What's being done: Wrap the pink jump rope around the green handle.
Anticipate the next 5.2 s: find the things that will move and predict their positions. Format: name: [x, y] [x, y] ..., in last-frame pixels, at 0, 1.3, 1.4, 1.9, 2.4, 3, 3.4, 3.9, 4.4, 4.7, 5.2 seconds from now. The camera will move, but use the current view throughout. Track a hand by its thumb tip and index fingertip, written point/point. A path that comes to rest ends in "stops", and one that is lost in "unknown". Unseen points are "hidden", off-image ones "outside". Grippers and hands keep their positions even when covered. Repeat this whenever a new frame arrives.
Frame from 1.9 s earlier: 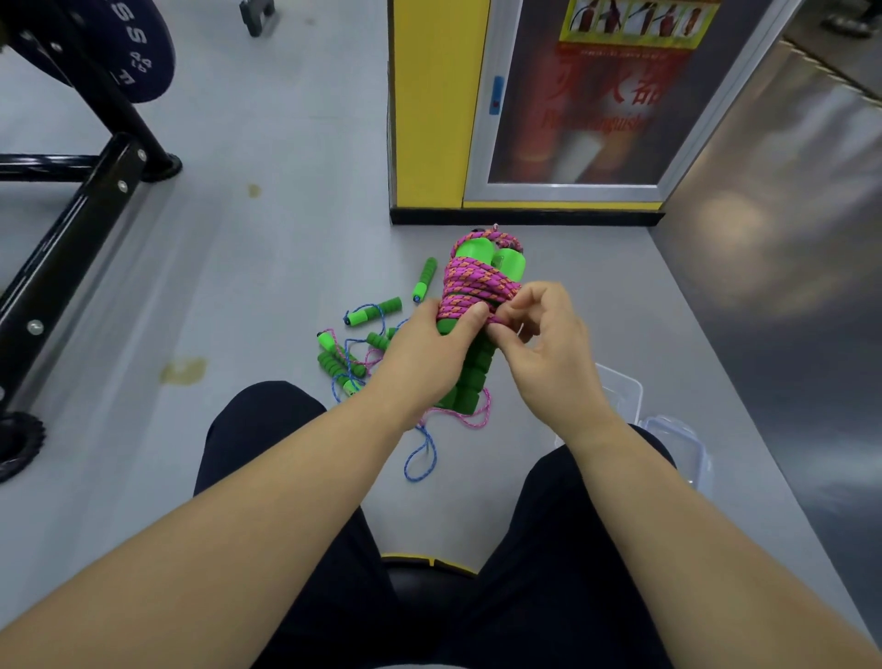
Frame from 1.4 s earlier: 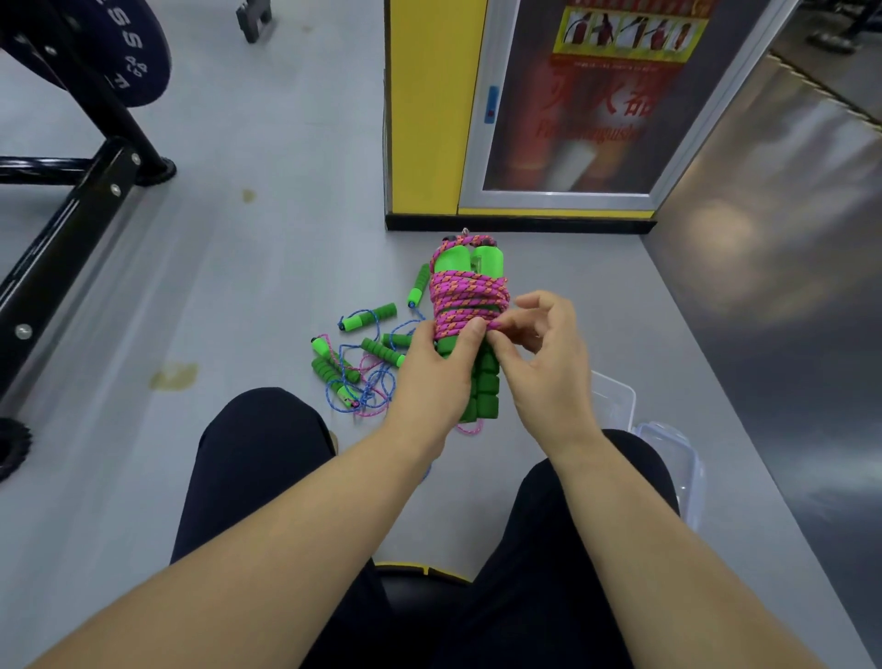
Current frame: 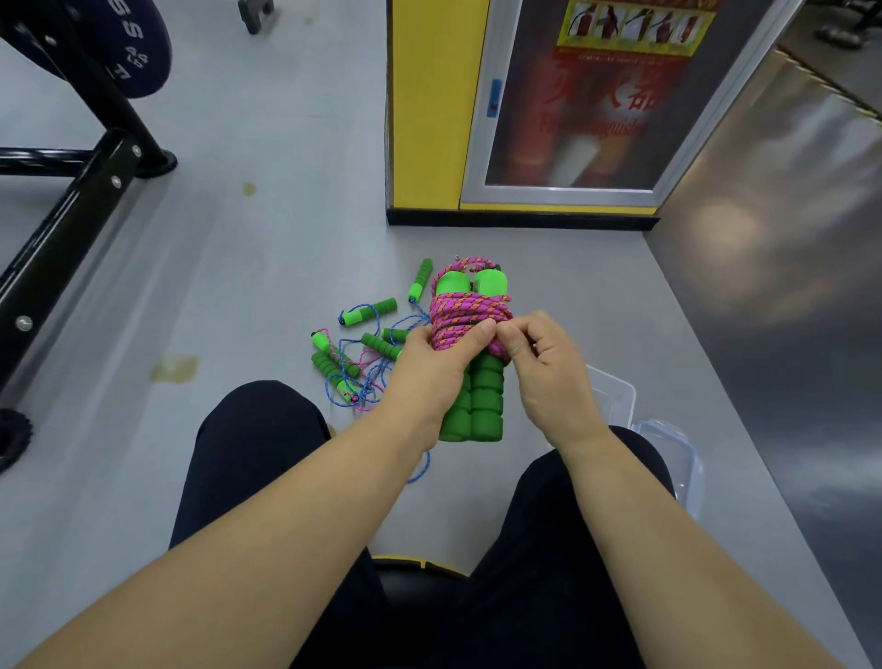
pink jump rope with green handles: [470, 342] [462, 340] [461, 338] [455, 333] [454, 330] [463, 330] [469, 334] [476, 332] [482, 348] [492, 361] [488, 353]
left hand: [497, 320]/[468, 329] [483, 311]/[465, 325] [482, 308]/[465, 323] [471, 301]/[454, 317] [476, 314]/[444, 322] [487, 317]/[453, 321] [485, 314]/[464, 329] [478, 316]/[489, 332] [476, 333]/[503, 361] [483, 353]/[509, 380] [481, 346]/[497, 365]
right hand: [499, 322]/[494, 342] [475, 347]/[490, 339] [472, 345]/[491, 342] [472, 326]/[481, 337] [487, 336]/[480, 331] [499, 332]/[508, 353] [505, 336]/[509, 355] [502, 347]/[510, 362] [502, 358]/[507, 365] [509, 377]/[511, 379] [507, 369]/[518, 360]

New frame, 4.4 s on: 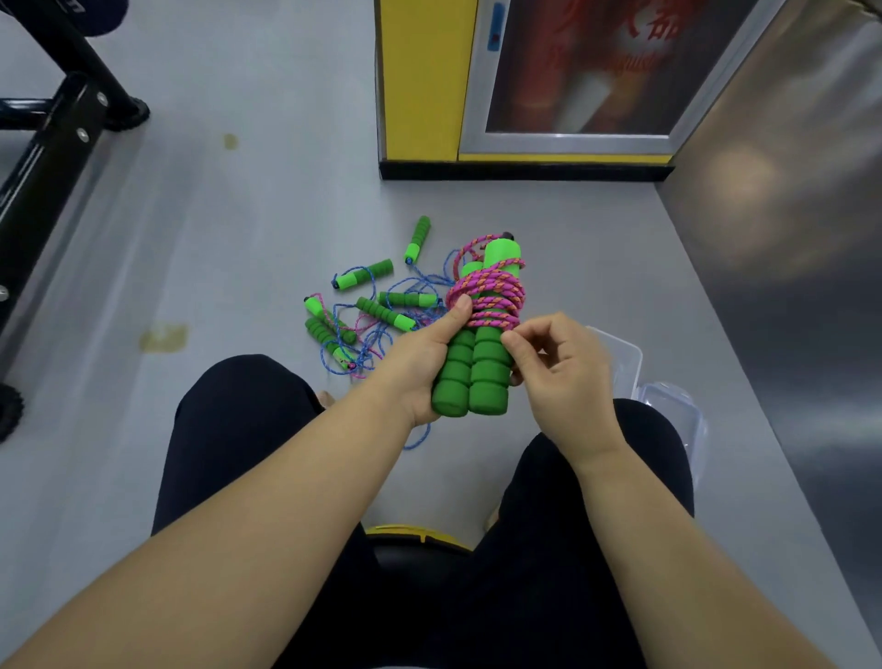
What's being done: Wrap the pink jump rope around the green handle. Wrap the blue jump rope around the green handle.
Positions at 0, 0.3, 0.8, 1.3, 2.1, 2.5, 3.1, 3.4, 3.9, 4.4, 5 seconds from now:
pink jump rope with green handles: [482, 320] [493, 333] [489, 322] [482, 357] [518, 351] [522, 343] stops
blue jump rope with green handles: [397, 308] [397, 308] [397, 308] [397, 308] [397, 308] [397, 308] [400, 307] [414, 304] [424, 312] [427, 367] [452, 377]
left hand: [476, 301]/[506, 333] [484, 322]/[511, 352] [482, 313]/[499, 333] [476, 368]/[467, 362] [445, 370]/[446, 361] [419, 341]/[416, 321] [426, 325]/[423, 335] [428, 291]/[430, 295] [459, 266]/[451, 283] [478, 240]/[484, 258] [501, 324]/[498, 273]
right hand: [504, 330]/[511, 338] [511, 348]/[515, 351] [509, 338]/[522, 328] [467, 379]/[465, 375] [515, 365]/[524, 376] [450, 351]/[459, 334] [420, 349]/[428, 334] [434, 320]/[434, 328] [506, 197]/[499, 225] [450, 327]/[446, 301] [529, 167]/[527, 192]

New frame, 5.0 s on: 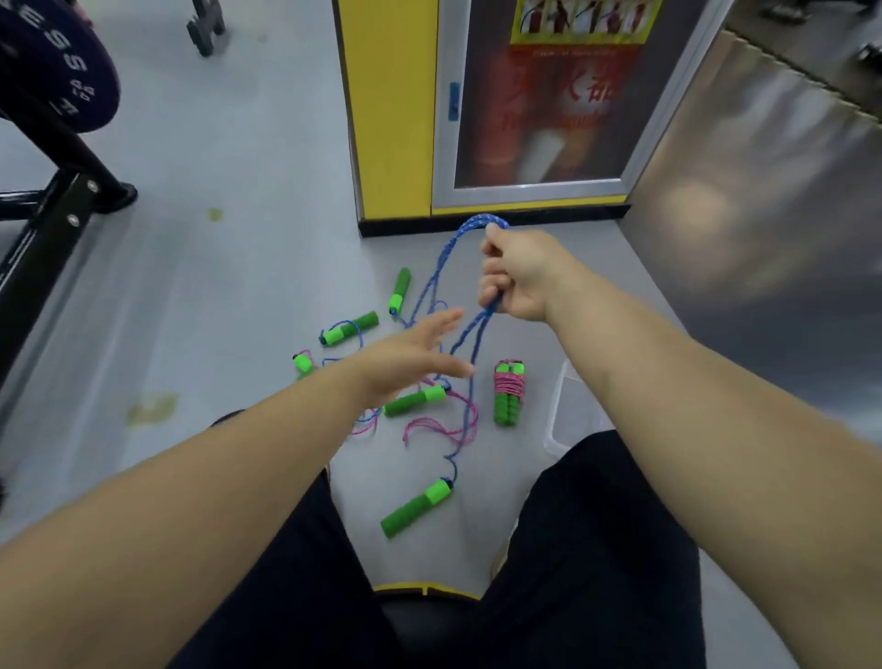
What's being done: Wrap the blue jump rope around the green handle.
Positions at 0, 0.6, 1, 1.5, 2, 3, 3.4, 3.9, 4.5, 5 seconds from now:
blue jump rope with green handles: [438, 421] [410, 461] [458, 462] [448, 442] [452, 440] [470, 403] [471, 418] [470, 434] [446, 417] [415, 318]
left hand: [478, 367]/[472, 319] [487, 283]/[483, 312] [466, 278]/[477, 300] [452, 411]/[442, 437] [445, 327]/[450, 350] [475, 357]/[479, 355] [486, 403]/[495, 396] [483, 439]/[496, 427] [454, 444]/[463, 442] [423, 365]/[433, 360]
right hand: [488, 225]/[488, 248] [437, 411]/[416, 384] [460, 293]/[434, 322] [550, 225]/[519, 227] [434, 386]/[428, 390] [462, 361]/[441, 361] [474, 374]/[444, 385] [474, 372]/[441, 376] [481, 365]/[462, 411] [491, 339]/[485, 346]

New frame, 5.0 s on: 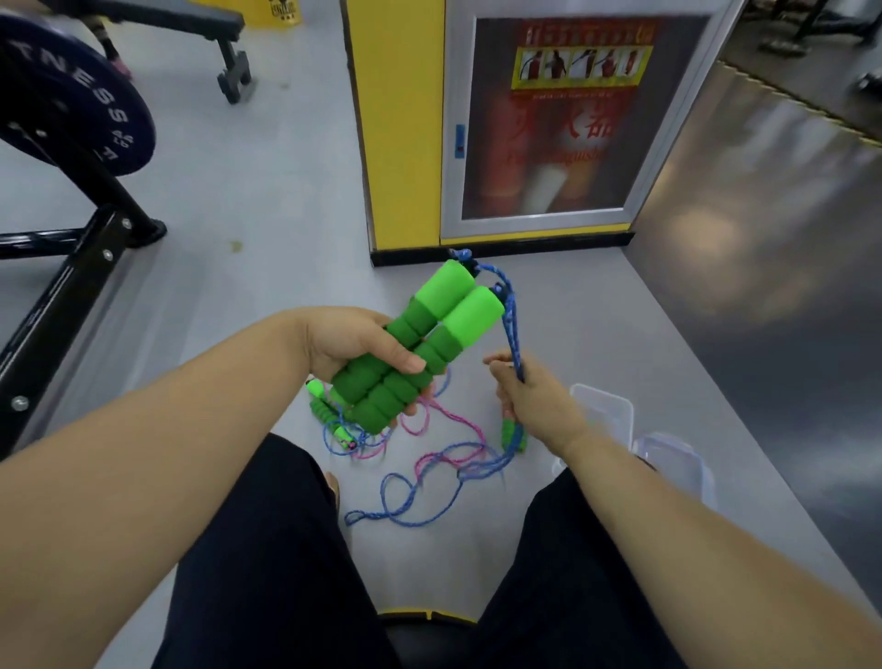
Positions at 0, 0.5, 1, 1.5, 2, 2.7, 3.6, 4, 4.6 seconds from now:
blue jump rope with green handles: [419, 345] [436, 351] [420, 367] [393, 365] [372, 383] [378, 388] [432, 332] [458, 415] [408, 333]
left hand: [421, 387]/[434, 383] [404, 366]/[403, 357] [417, 396]/[414, 381] [381, 394]/[387, 391] [359, 417]/[370, 417] [370, 420]/[374, 411] [420, 360]/[415, 353] [412, 385]/[419, 383] [392, 366]/[386, 330]
right hand: [490, 364]/[484, 370] [426, 412]/[444, 405] [462, 394]/[492, 328] [480, 346]/[458, 349] [467, 364]/[465, 317] [464, 388]/[460, 413] [436, 394]/[438, 405] [432, 401]/[430, 392] [439, 421]/[444, 417]

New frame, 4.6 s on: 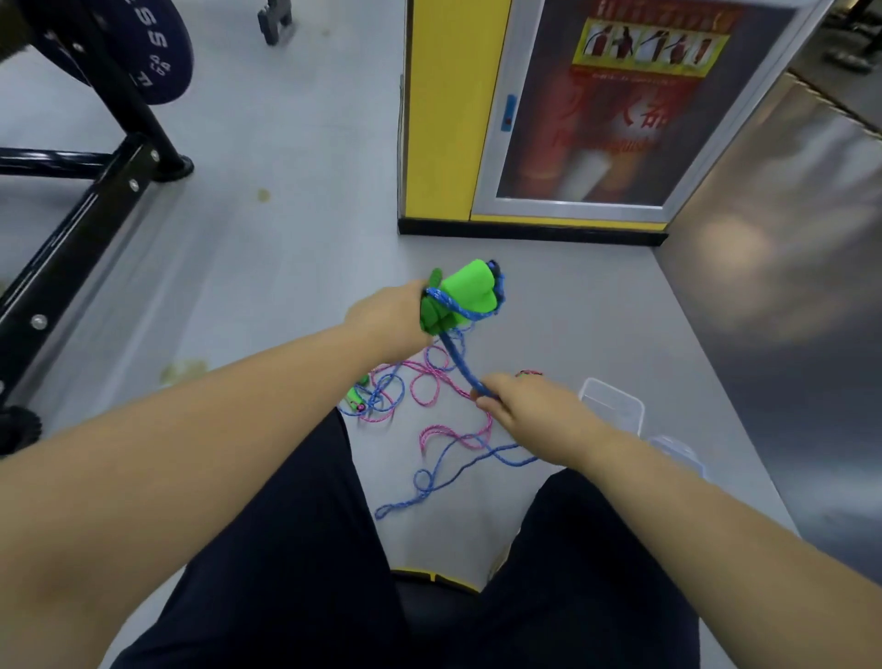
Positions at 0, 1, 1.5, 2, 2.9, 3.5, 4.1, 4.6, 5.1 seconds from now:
blue jump rope with green handles: [452, 299] [517, 263] [477, 164] [511, 363] [526, 292] [519, 311] [499, 269] [467, 254] [498, 396]
left hand: [431, 331]/[428, 294] [504, 310]/[497, 280] [457, 210]/[440, 186] [472, 365]/[462, 344] [527, 339]/[523, 324] [501, 368]/[510, 365] [479, 324]/[493, 293] [453, 305]/[465, 246] [447, 341]/[477, 343]
right hand: [475, 392]/[477, 389] [509, 343]/[492, 334] [490, 298]/[481, 319] [504, 293]/[514, 290] [539, 284]/[530, 307] [531, 298]/[521, 329] [516, 349]/[503, 372] [524, 375]/[508, 386] [537, 248]/[540, 251]

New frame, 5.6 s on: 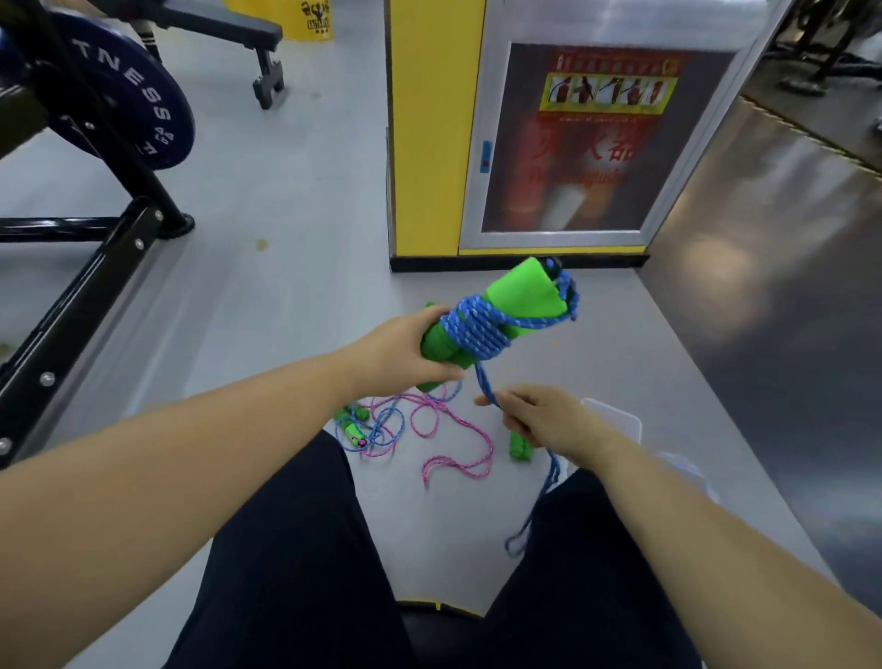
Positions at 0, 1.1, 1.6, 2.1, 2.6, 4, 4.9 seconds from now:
blue jump rope with green handles: [482, 324] [509, 395] [466, 353] [542, 417] [503, 348] [491, 331] [505, 321]
left hand: [463, 371]/[471, 315] [478, 430]/[490, 376] [440, 381]/[432, 357] [501, 427]/[509, 393] [498, 400]/[498, 344] [513, 362]/[490, 346] [527, 365]/[497, 332]
right hand: [492, 393]/[475, 406] [529, 391]/[520, 396] [492, 419]/[501, 408] [510, 375]/[519, 378] [520, 381]/[511, 387] [518, 343]/[507, 311] [516, 346]/[520, 336]

